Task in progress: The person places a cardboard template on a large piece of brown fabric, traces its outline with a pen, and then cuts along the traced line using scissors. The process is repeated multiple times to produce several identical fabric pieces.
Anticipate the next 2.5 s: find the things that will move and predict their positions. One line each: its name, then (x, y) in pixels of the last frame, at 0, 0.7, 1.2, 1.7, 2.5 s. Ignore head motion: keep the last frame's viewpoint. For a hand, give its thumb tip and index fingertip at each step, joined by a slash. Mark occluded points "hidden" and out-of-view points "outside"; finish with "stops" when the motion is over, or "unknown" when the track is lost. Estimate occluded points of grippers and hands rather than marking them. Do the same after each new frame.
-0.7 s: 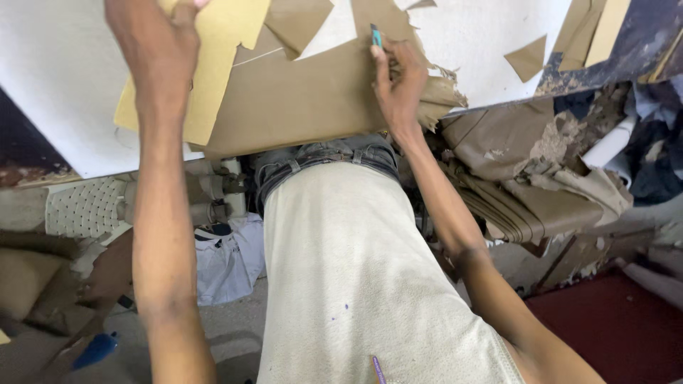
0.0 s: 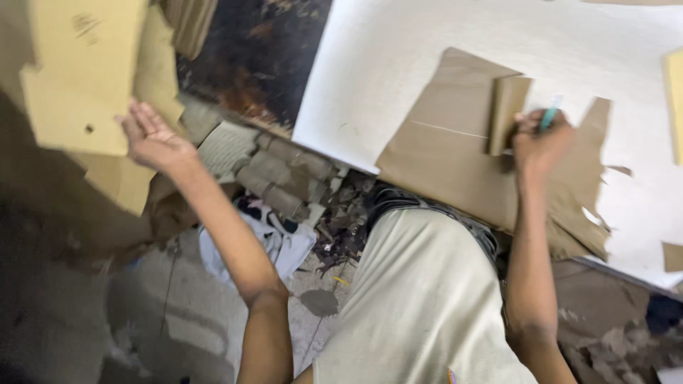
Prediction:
yellow cardboard template: (85, 69) (144, 82) stops
teal pen-like cutter: (547, 117) (560, 179) (575, 217) (582, 240) (680, 262)
rectangular brown fabric piece: (472, 98) (493, 111) (514, 169) (571, 211) (625, 223)
brown fabric piece with pale backing: hidden hidden (468, 4) (480, 156) (617, 210)
right hand: (524, 114)/(535, 117) (548, 159)/(546, 177) (563, 200)/(570, 204) (612, 215)/(585, 204) outside/(679, 228)

